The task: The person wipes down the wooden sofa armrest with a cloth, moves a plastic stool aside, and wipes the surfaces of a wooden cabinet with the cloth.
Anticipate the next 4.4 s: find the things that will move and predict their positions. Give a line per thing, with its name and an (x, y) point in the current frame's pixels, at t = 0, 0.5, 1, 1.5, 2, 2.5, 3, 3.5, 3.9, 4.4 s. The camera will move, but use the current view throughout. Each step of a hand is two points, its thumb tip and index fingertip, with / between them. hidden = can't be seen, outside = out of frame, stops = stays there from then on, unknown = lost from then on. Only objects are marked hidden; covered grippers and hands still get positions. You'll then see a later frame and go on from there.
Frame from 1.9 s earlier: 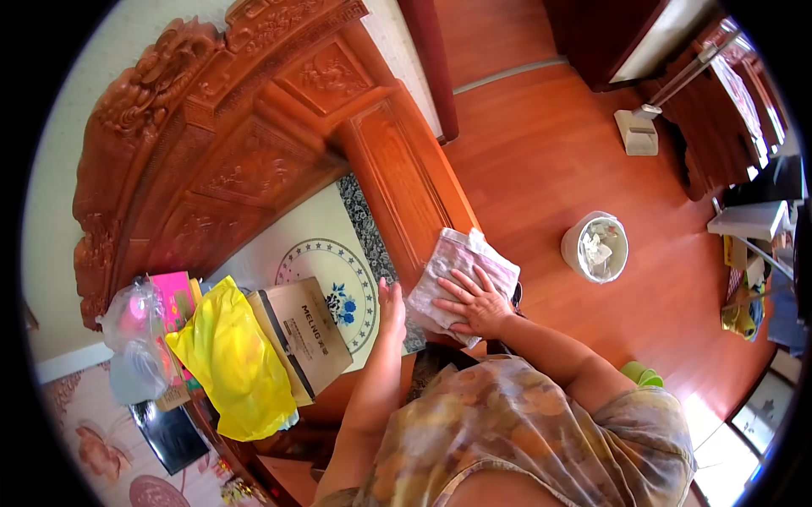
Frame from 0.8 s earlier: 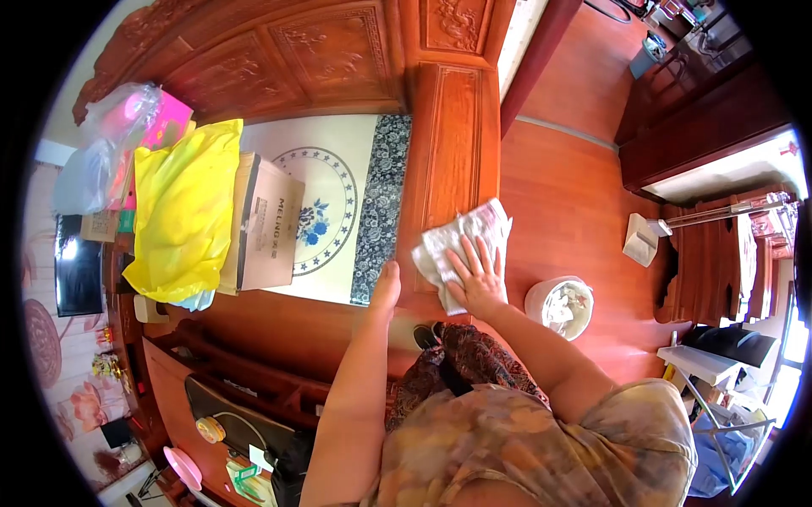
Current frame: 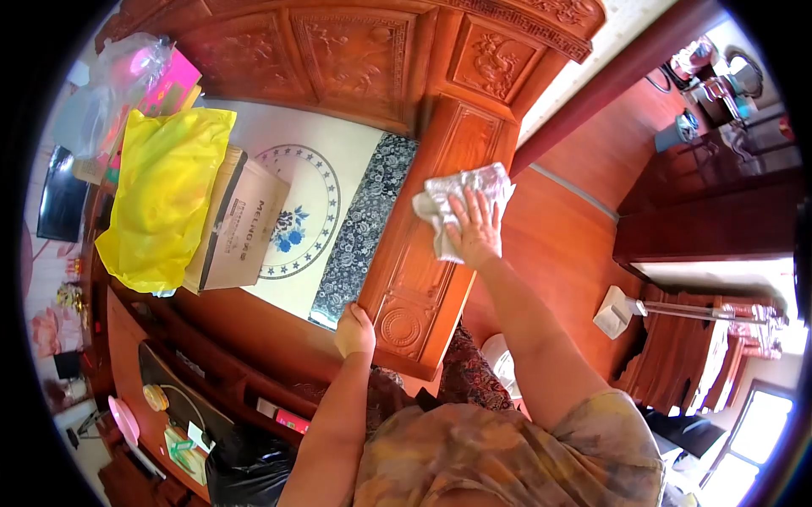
white cleaning cloth: (464, 205) (478, 173) (420, 322) (407, 327) (408, 311) (420, 266) (396, 272) (383, 281) (352, 338) (352, 331)
left hand: (355, 304)/(356, 308) (355, 305)/(358, 311) (338, 314)/(343, 305) (336, 313)/(341, 304) (334, 315)/(337, 304) (333, 316)/(336, 305) (332, 319)/(327, 308) (318, 337)/(310, 326) (344, 423)/(340, 417) (350, 425)/(347, 418)
right hand: (448, 224)/(453, 195) (460, 189)/(468, 163) (413, 358)/(399, 331) (392, 367)/(377, 341) (390, 334)/(380, 307) (401, 280)/(395, 252) (381, 290)/(367, 270) (373, 306)/(362, 293) (328, 357)/(329, 334) (338, 354)/(344, 335)

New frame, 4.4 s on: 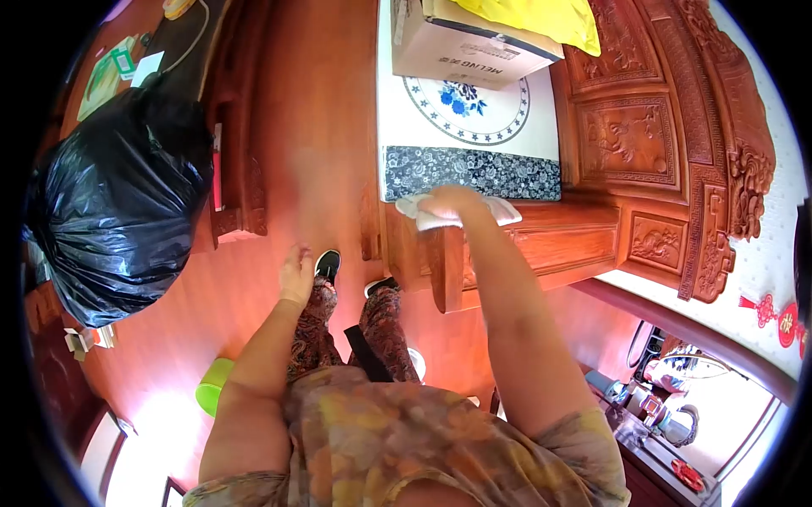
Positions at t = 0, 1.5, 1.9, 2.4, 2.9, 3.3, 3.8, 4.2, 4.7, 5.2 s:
white cleaning cloth: (457, 212) (438, 252) (436, 236) (435, 216) (438, 272) (442, 212) (441, 285) (469, 290) (537, 354) (485, 331)
left hand: (306, 254)/(306, 245) (289, 275)/(293, 268) (273, 287)/(275, 282) (281, 284)/(284, 277) (268, 286)/(275, 281) (270, 285)/(276, 282) (293, 260)/(301, 261) (368, 239)/(370, 234) (476, 275)/(503, 236) (465, 276)/(497, 229)
right hand: (426, 207)/(433, 202) (443, 307)/(435, 287) (430, 277)/(432, 266) (429, 256)/(425, 239) (436, 313)/(432, 300) (415, 230)/(419, 220) (430, 324)/(426, 315) (456, 318)/(456, 301) (551, 371)/(550, 343) (489, 329)/(490, 319)

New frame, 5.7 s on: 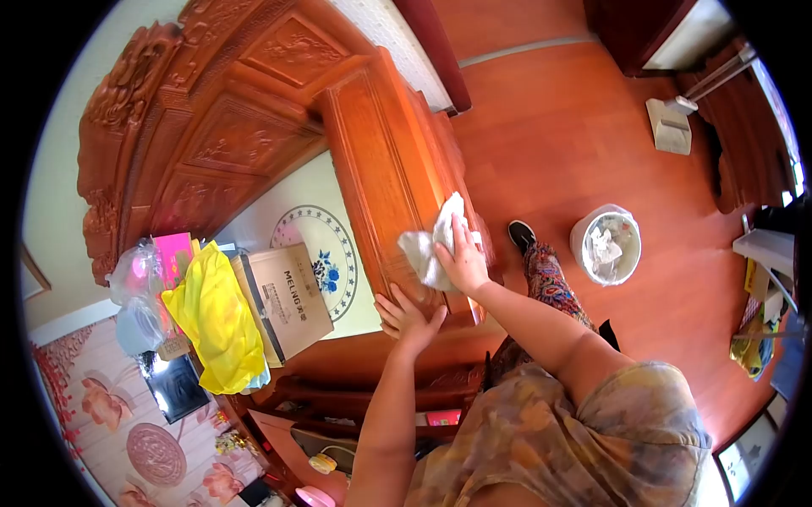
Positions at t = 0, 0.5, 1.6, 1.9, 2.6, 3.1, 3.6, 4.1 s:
white cleaning cloth: (438, 243) (397, 131) (387, 112) (371, 100) (367, 89) (337, 103) (357, 93) (358, 195)
right hand: (437, 248)/(459, 214) (392, 128)/(414, 103) (383, 120)/(380, 95) (364, 112)/(355, 94) (367, 98)/(352, 86) (329, 115)/(317, 106) (350, 103)/(336, 91) (352, 222)/(337, 210)

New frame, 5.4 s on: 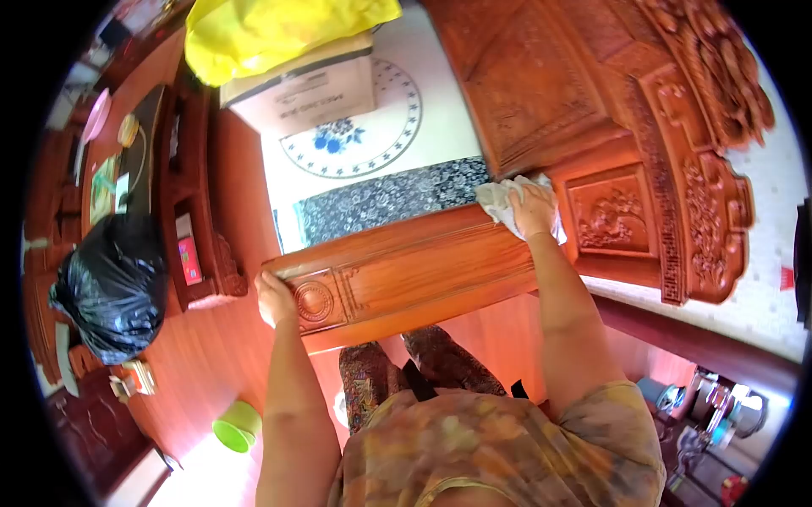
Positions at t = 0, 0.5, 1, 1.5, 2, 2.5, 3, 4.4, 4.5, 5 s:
white cleaning cloth: (518, 205) (346, 247) (491, 205) (370, 234) (389, 221) (447, 202) (315, 252) (348, 236) (346, 236) (340, 237)
right hand: (509, 192)/(517, 184) (318, 240)/(331, 243) (476, 185)/(487, 191) (340, 222)/(358, 227) (359, 220)/(384, 211) (419, 203)/(429, 210) (279, 253)/(284, 257) (327, 239)/(333, 244) (323, 242)/(332, 244) (323, 240)/(324, 245)

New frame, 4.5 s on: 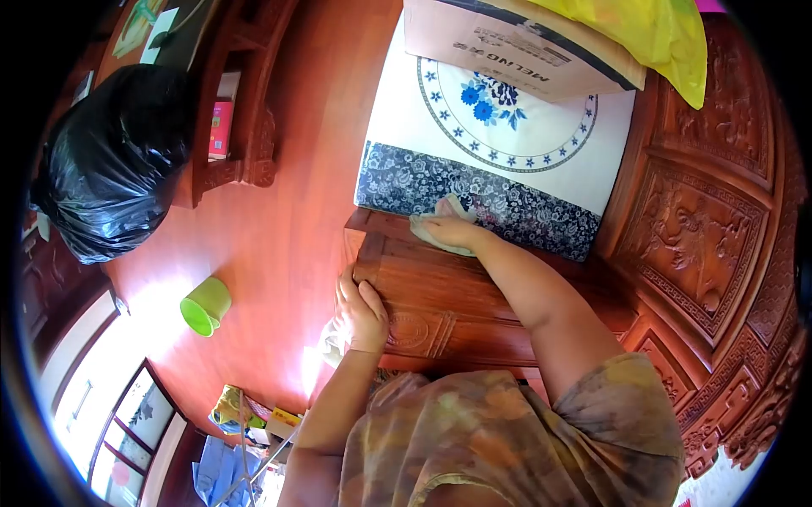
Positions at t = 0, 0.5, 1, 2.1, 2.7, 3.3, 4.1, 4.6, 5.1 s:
white cleaning cloth: (445, 227) (440, 226) (498, 241) (422, 238) (507, 259) (502, 259) (524, 250) (449, 228) (551, 258)
left hand: (363, 281)/(351, 264) (364, 282)/(352, 265) (355, 257)/(351, 244) (375, 244)/(369, 236) stops
right hand: (419, 224)/(421, 220) (422, 224)/(414, 221) (477, 230)/(483, 225) (403, 235)/(394, 227) (499, 263)/(490, 256) (501, 265)/(491, 261) (520, 235)/(496, 230) (432, 233)/(428, 226) (532, 251)/(535, 247)

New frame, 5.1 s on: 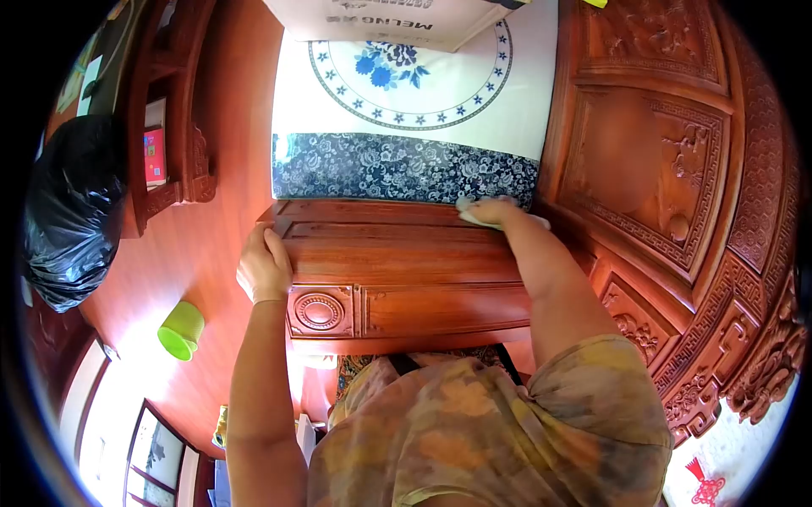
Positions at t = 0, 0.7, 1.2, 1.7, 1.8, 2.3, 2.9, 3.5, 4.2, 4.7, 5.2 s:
white cleaning cloth: (488, 213) (515, 213) (438, 206) (505, 214) (507, 212) (526, 217) (422, 211) (535, 220) (531, 216) (484, 215) (269, 210)
left hand: (267, 232)/(270, 226) (268, 233)/(270, 228) (267, 231)/(269, 226) (266, 232)/(269, 227) (267, 232)/(270, 227) (266, 231)/(270, 227) (269, 230)/(269, 228) (268, 231)/(269, 231) (265, 230)/(265, 228) (266, 230)/(264, 224) (263, 231)/(246, 216)
right hand: (465, 209)/(471, 205) (493, 213)/(498, 209) (419, 222)/(410, 206) (491, 211)/(487, 204) (494, 213)/(488, 207) (516, 210)/(528, 211) (391, 219)/(403, 220) (528, 216)/(529, 211) (523, 212)/(528, 209) (465, 210)/(462, 210) (262, 219)/(258, 215)

